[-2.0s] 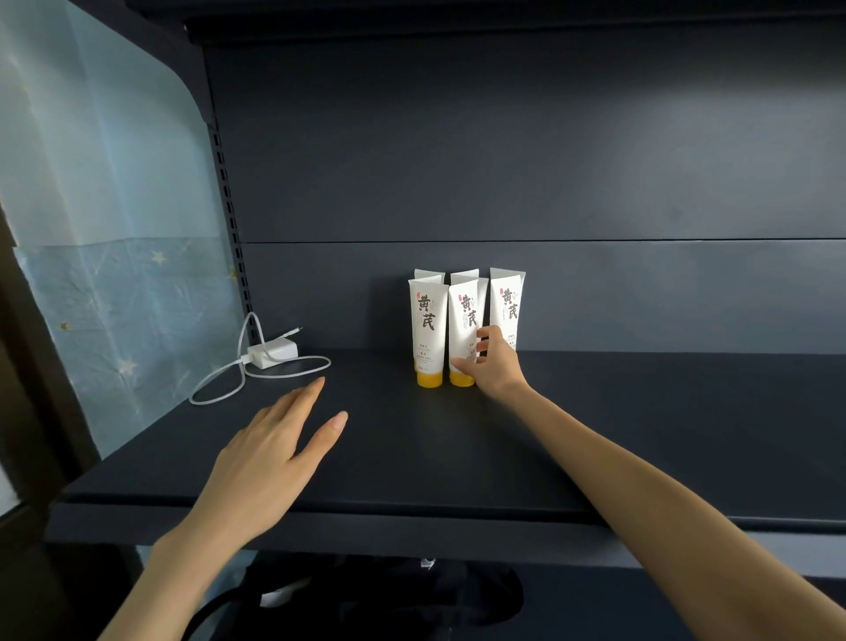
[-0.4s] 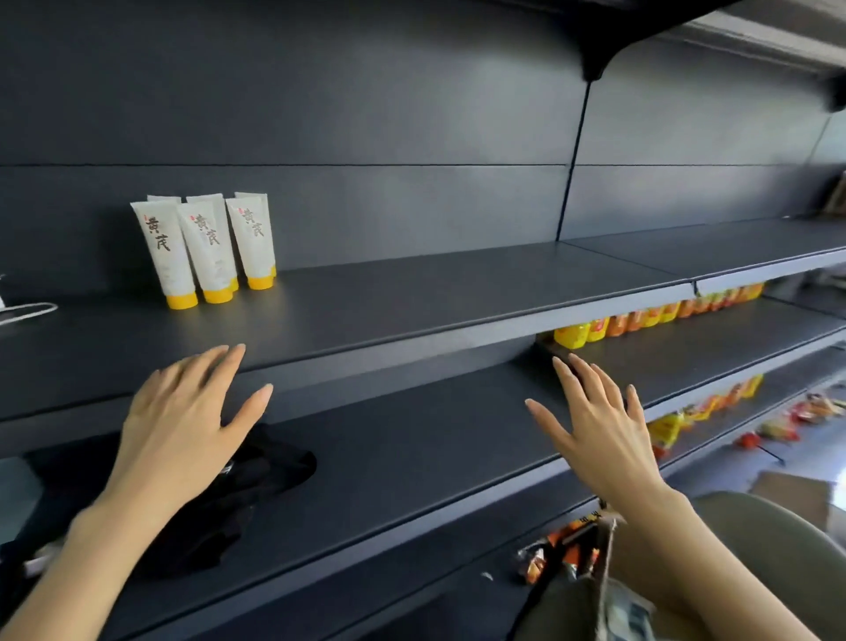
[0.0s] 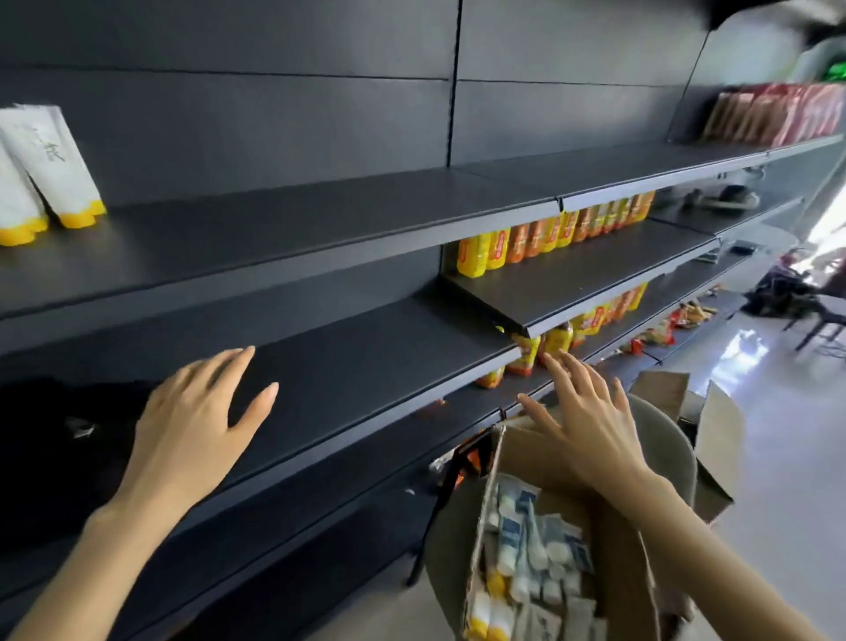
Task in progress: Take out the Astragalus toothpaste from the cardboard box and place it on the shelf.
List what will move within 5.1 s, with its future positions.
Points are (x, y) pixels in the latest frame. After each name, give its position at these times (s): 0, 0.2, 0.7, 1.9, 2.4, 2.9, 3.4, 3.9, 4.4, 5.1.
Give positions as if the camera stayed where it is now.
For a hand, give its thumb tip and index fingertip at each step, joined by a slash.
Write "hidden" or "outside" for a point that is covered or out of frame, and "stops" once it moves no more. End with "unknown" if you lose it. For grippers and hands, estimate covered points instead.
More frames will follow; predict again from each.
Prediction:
white toothpaste tube with yellow cap: (579, 621) (579, 621) (579, 621) (578, 624) (572, 633) (562, 582) (526, 534) (513, 539) (512, 548) (508, 541)
white toothpaste tube with yellow cap: (599, 630) (599, 630) (599, 630) (599, 630) (599, 630) (599, 630) (599, 630) (599, 630) outside (570, 636)
left hand: (273, 388)/(246, 358) (361, 425)/(333, 393) (443, 476)/(432, 451) (493, 536)/(483, 514) (527, 544)/(517, 525) (537, 553)/(535, 531) (529, 533)/(526, 528) (518, 538)/(514, 531) (518, 545)/(512, 535) (513, 537)/(507, 528)
right hand: (525, 397)/(544, 350) (579, 448)/(598, 409) (606, 538)/(631, 516) (559, 637)/outside (558, 638)/outside (557, 583)/(562, 592) (519, 557)/(531, 540) (555, 572)/(557, 563) outside (575, 634)/(579, 638)

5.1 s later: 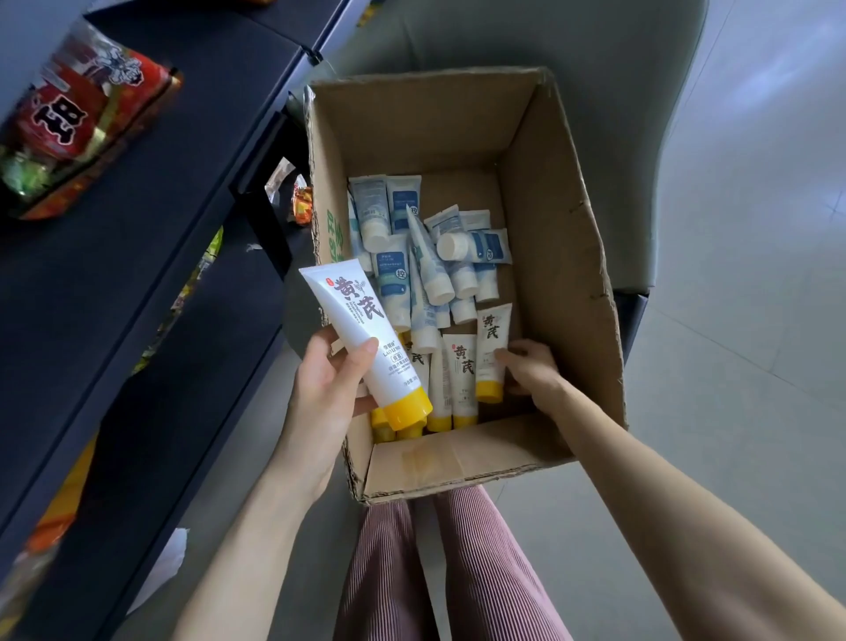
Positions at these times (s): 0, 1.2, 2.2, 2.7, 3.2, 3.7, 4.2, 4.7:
white toothpaste tube with yellow cap: (369, 344) outside hidden hidden hidden hidden hidden hidden
white toothpaste tube with yellow cap: (492, 353) (195, 230) hidden hidden hidden hidden hidden hidden
left hand: (375, 341)/(363, 313) (27, 307)/(6, 235) unknown
right hand: (497, 351)/(502, 346) (320, 225)/(328, 174) unknown

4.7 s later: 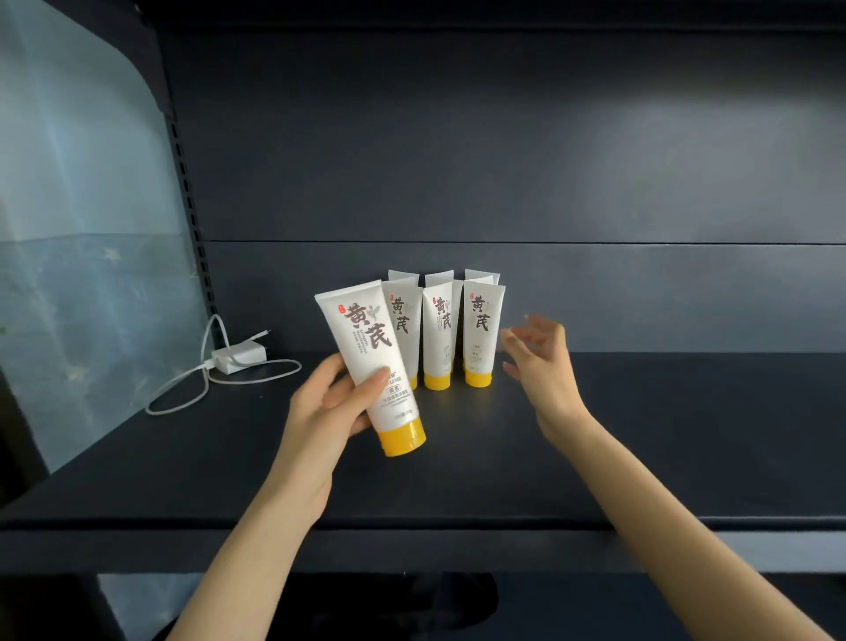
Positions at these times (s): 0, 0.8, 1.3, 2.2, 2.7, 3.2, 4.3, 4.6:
white toothpaste tube with yellow cap: (374, 366) (449, 378) (422, 348) (397, 349) (394, 351) (394, 351) hidden hidden
left hand: (385, 374)/(382, 345) (454, 392)/(447, 357) (346, 462)/(326, 389) (281, 502)/(287, 416) (343, 491)/(330, 418) (560, 601)/(502, 503) outside outside
right hand: (502, 329)/(523, 312) (435, 430)/(464, 369) (404, 381)/(432, 341) (386, 379)/(425, 356) (526, 461)/(566, 393) outside unknown

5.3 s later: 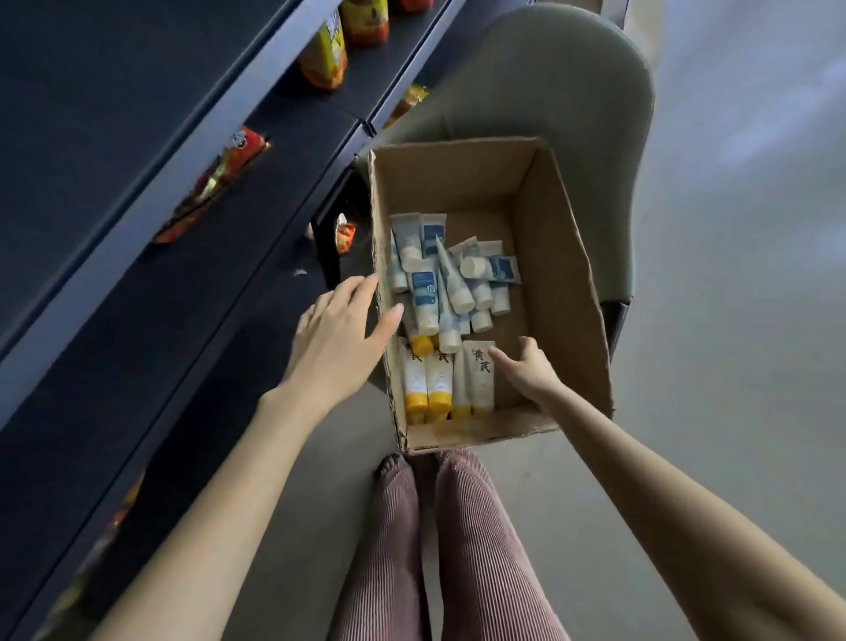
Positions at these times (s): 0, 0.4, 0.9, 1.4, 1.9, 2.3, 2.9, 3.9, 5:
white toothpaste tube with yellow cap: (480, 377) (480, 377) (480, 376) (476, 376) (482, 354) (463, 316) (375, 299) (346, 316) (231, 218)
white toothpaste tube with yellow cap: (460, 383) (460, 383) (460, 383) (460, 383) (460, 383) (460, 383) (460, 383) (465, 378) (457, 178)
left hand: (398, 303)/(375, 266) (412, 309)/(393, 278) (432, 314)/(412, 276) (445, 305)/(429, 273) (440, 308)/(438, 283) (462, 296)/(443, 267) (376, 277)/(382, 275) (341, 295)/(349, 292) (244, 212)/(243, 159)
right hand: (486, 346)/(521, 338) (478, 375)/(490, 374) (470, 392)/(500, 376) (472, 393)/(492, 377) (477, 373)/(483, 370) (464, 348)/(450, 335) (467, 347)/(467, 337) (451, 391)/(468, 391) (441, 228)/(448, 180)

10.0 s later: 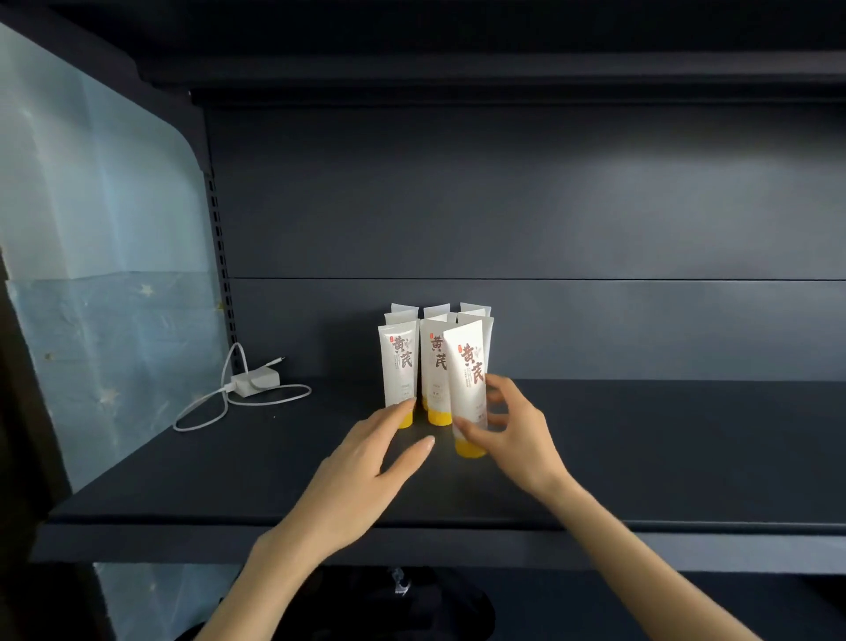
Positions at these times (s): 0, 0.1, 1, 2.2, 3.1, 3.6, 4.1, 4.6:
white toothpaste tube with yellow cap: (468, 389) (473, 383) (477, 373) (479, 395) hidden hidden hidden hidden
left hand: (431, 438)/(427, 389) (410, 447)/(398, 393) (355, 462)/(347, 415) (455, 577)/(418, 507) outside outside outside outside
right hand: (455, 420)/(473, 374) (460, 410)/(479, 370) (469, 395)/(487, 376) outside unknown

